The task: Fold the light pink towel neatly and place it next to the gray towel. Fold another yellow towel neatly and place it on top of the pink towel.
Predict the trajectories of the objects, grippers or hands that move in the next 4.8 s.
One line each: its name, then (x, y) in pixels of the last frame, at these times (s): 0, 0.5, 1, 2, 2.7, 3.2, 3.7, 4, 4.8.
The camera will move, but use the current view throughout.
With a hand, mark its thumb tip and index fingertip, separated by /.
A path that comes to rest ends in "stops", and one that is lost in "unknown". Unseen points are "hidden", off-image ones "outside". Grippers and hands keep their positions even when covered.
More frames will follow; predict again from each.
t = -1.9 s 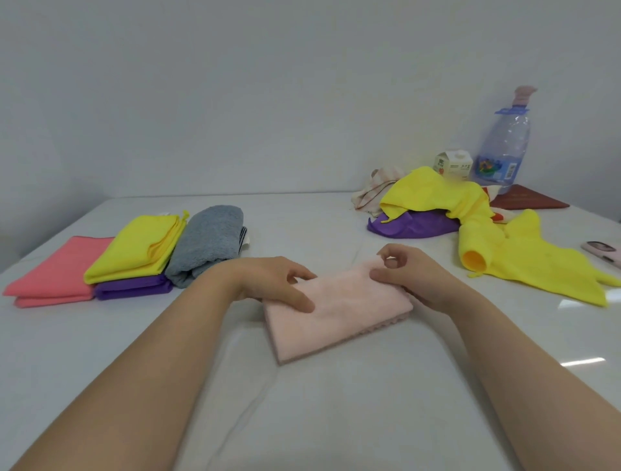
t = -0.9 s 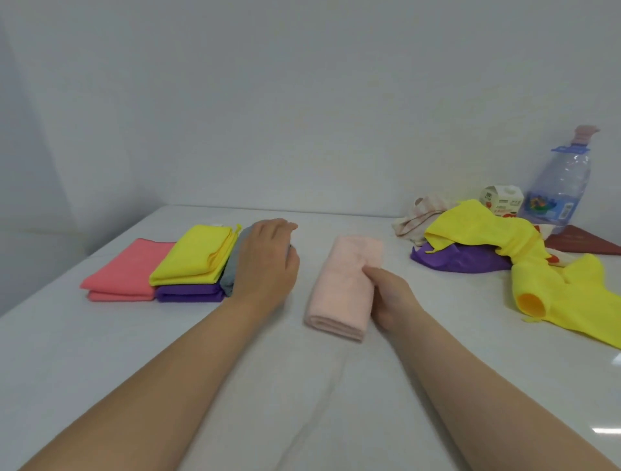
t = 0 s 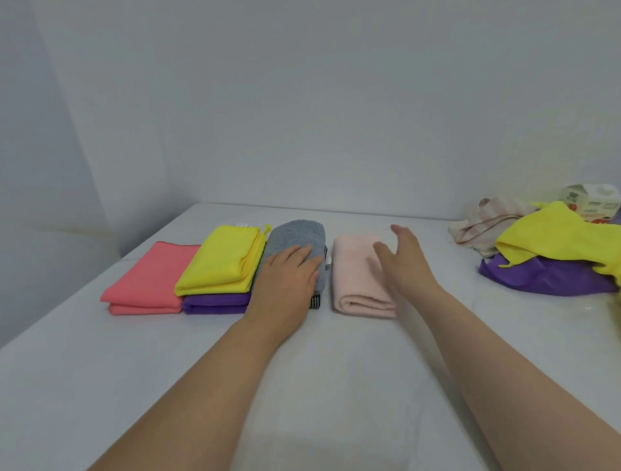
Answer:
light pink towel: (362, 276) (343, 263) (347, 270) stops
yellow towel: outside outside outside outside (536, 334) (518, 348) (511, 346) (487, 325) (493, 293)
left hand: (311, 271)/(311, 268) (306, 266)/(305, 266) (353, 286)/(342, 272) (450, 329)/(438, 300) (431, 288)/(422, 270) (480, 345)/(449, 319) (448, 311)/(455, 306) (433, 247)/(450, 248) (449, 178)/(474, 197)
right hand: (377, 240)/(392, 223) (329, 273)/(336, 252) (391, 278)/(394, 263) outside (513, 317)/(515, 301) (507, 329)/(480, 282) (520, 304)/(509, 302) (530, 260)/(533, 268) outside

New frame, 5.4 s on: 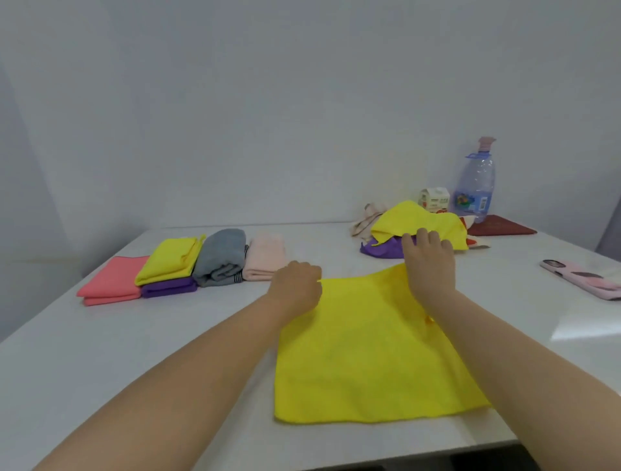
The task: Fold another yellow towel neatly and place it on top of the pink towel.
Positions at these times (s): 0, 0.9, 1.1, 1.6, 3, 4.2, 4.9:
yellow towel: (369, 350) (368, 351) (370, 349) (369, 341) (333, 234) (366, 320) (364, 313)
left hand: (317, 276)/(317, 270) (333, 295)/(320, 277) (329, 293)/(314, 275) (320, 295)/(307, 288) (238, 70)/(235, 99) (293, 206)/(298, 212) (297, 228)/(306, 228)
right hand: (425, 267)/(419, 252) (407, 285)/(413, 282) (413, 287)/(423, 285) (450, 285)/(464, 268) (428, 154)/(427, 162) (419, 210)/(426, 223) (423, 238)/(419, 243)

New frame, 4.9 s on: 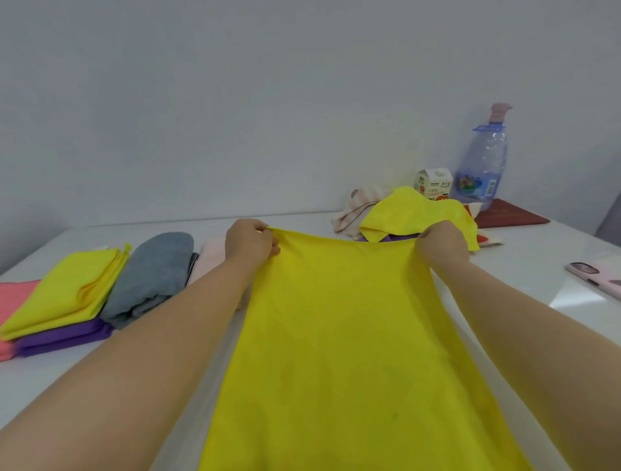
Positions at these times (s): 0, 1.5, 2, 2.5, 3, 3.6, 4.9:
yellow towel: (354, 350) (369, 316) (366, 314) (359, 314) (356, 310) (355, 313) (365, 301)
left hand: (261, 233)/(273, 235) (282, 326)/(292, 322) (278, 339)/(291, 339) (313, 350)/(306, 326) (330, 277)/(331, 257) (313, 289)/(293, 266) (307, 282)/(296, 258)
right hand: (428, 241)/(422, 248) (486, 308)/(468, 297) (479, 322)/(463, 320) (436, 312)/(437, 289) (372, 267)/(374, 250) (401, 280)/(414, 265) (399, 226)/(400, 210)

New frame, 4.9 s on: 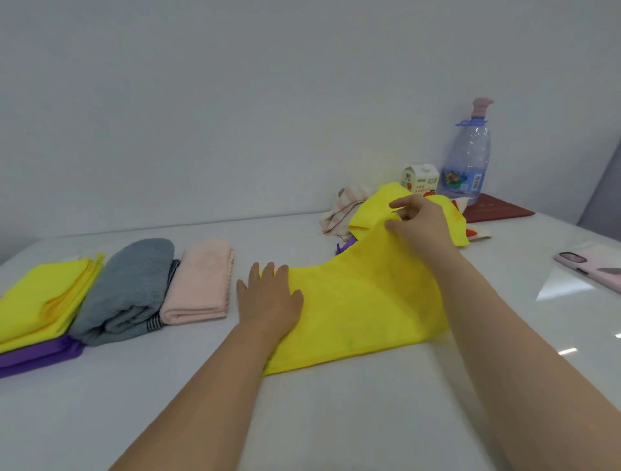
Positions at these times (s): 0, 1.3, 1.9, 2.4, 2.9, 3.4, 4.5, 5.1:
yellow towel: (357, 301) (329, 303) (334, 254) (367, 346) (339, 350) (326, 294) (324, 300) (324, 303)
left hand: (297, 284)/(284, 260) (303, 223)/(301, 238) (263, 142)/(260, 187) (269, 164)/(270, 172) (267, 235)/(273, 239) (270, 257)/(272, 256) (265, 318)/(277, 318) (301, 321)/(288, 322)
right hand: (388, 223)/(389, 206) (314, 255)/(329, 254) (401, 171)/(403, 187) (402, 160)/(404, 172) (371, 245)/(373, 248) (377, 252)/(372, 251) (392, 310)/(377, 312) (369, 308)/(380, 328)

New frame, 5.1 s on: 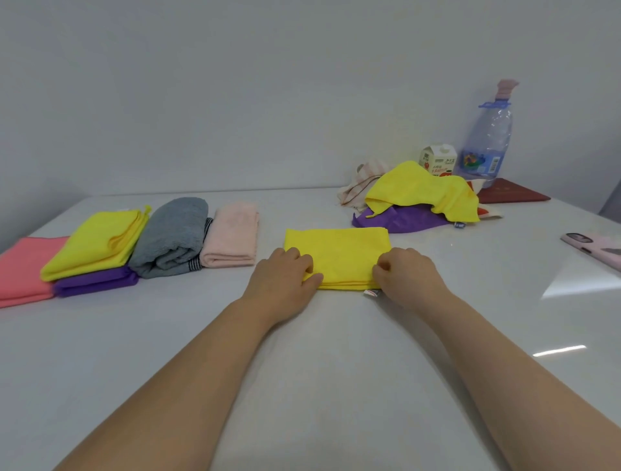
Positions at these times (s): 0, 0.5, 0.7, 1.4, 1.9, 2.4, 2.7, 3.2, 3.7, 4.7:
yellow towel: (340, 257) (336, 279) (336, 279) (351, 280) (349, 266) (327, 262) (324, 262) (335, 286) (336, 282) (333, 272)
left hand: (319, 269)/(307, 272) (324, 268)/(321, 248) (320, 271)/(304, 247) (327, 280)/(327, 255) (317, 241)/(313, 220) (325, 203)/(323, 210) (317, 198)/(313, 204) (283, 264)/(285, 252) (288, 266)/(288, 254) (293, 256)/(293, 250)
right hand: (379, 264)/(388, 281) (346, 262)/(344, 244) (350, 267)/(359, 247) (378, 249)/(386, 244) (353, 221)/(359, 209) (337, 209)/(340, 197) (374, 244)/(368, 241) (352, 242)/(364, 246) (367, 256)/(369, 253) (371, 269)/(366, 261)

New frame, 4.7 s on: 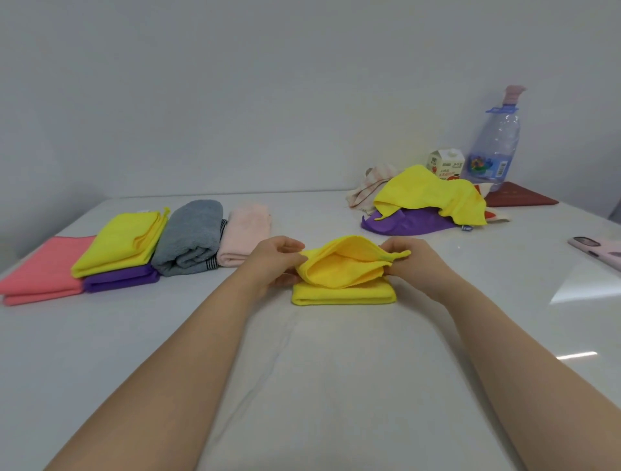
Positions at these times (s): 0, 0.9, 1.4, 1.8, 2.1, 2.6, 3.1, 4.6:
yellow towel: (344, 272) (336, 281) (337, 280) (341, 280) (341, 281) (340, 279) (347, 278) (345, 269)
left hand: (306, 257)/(306, 250) (304, 283)/(313, 265) (318, 303)/(321, 287) (315, 291)/(318, 281) (320, 308)/(319, 292) (311, 292)/(317, 285) (335, 261)/(335, 253) (319, 267)/(280, 228)
right hand: (381, 270)/(375, 262) (351, 293)/(347, 275) (361, 293)/(353, 281) (368, 276)/(357, 273) (359, 303)/(358, 287) (373, 278)/(359, 276) (360, 283)/(369, 288) (370, 260)/(372, 240)

